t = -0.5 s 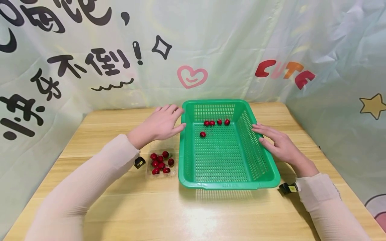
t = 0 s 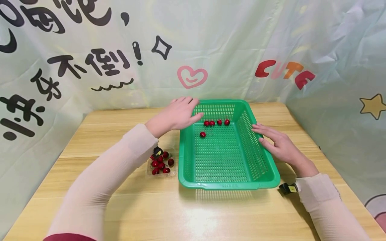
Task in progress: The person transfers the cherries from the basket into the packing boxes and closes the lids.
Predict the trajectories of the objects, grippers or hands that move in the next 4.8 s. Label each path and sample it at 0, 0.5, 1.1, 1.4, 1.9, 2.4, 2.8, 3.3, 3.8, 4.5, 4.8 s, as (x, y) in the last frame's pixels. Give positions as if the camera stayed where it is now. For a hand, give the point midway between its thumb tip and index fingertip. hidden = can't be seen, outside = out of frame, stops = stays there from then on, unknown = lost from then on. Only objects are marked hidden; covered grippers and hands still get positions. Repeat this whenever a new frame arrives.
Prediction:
red cherry: (203, 135) (203, 135) (203, 135) (203, 135) (203, 135) hidden hidden hidden (212, 129) (213, 122) (212, 120)
left hand: (205, 108) (216, 103) (222, 109) (220, 113) (215, 125) (208, 134) (206, 137) (210, 135) (216, 130) (216, 124) (216, 120)

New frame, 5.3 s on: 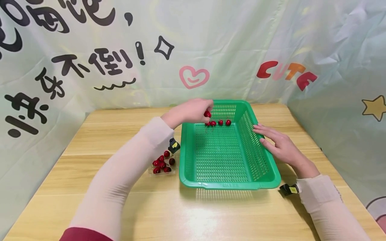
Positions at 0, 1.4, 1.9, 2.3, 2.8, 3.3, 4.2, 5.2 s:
red cherry: (207, 114) (169, 129) (164, 145) (164, 152) (165, 155) (165, 155) (166, 159) (166, 159)
left hand: (212, 116) (171, 130) (168, 147) (168, 155) (169, 159) (170, 157) (179, 130) (205, 106)

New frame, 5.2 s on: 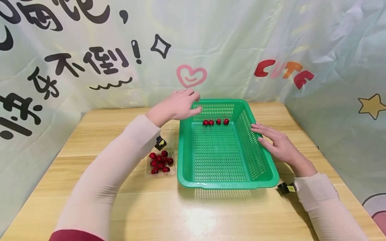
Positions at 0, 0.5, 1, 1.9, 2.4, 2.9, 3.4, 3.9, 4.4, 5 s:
red cherry: (205, 123) (205, 123) (205, 123) hidden hidden hidden hidden hidden hidden (210, 110)
left hand: (203, 106) (213, 98) (217, 101) (216, 113) (212, 122) (210, 127) (211, 127) (212, 125) (214, 121) (213, 114)

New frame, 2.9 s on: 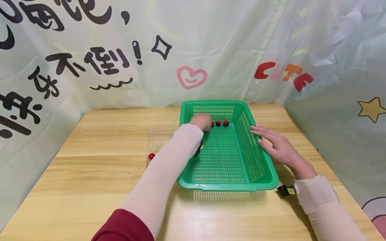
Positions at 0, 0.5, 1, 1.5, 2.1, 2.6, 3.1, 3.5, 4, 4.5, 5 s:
red cherry: hidden hidden hidden hidden (210, 112) (207, 107) (200, 109) (188, 111) (175, 124) (166, 139) (165, 156)
left hand: (210, 128) (211, 129) (212, 126) (214, 122) (213, 115) (212, 109) (205, 109) (192, 112) (178, 125) (171, 141) (170, 159)

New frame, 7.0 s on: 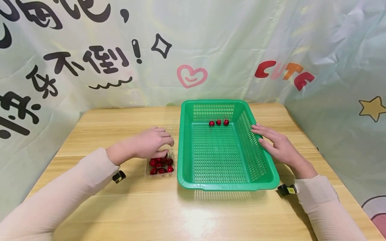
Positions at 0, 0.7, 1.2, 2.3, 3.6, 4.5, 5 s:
left hand: (173, 150) (185, 127) (202, 111) (223, 103) (219, 127) (218, 129) (218, 130)

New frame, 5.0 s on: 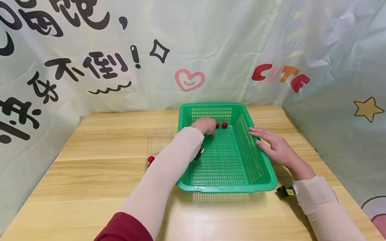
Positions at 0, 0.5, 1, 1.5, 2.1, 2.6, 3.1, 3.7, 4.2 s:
red cherry: hidden hidden hidden (222, 121) (216, 118) (200, 117) (181, 120) (164, 129) (158, 143)
left hand: (216, 133) (219, 133) (221, 127) (227, 125) (221, 119) (206, 118) (188, 121) (170, 130) (163, 145)

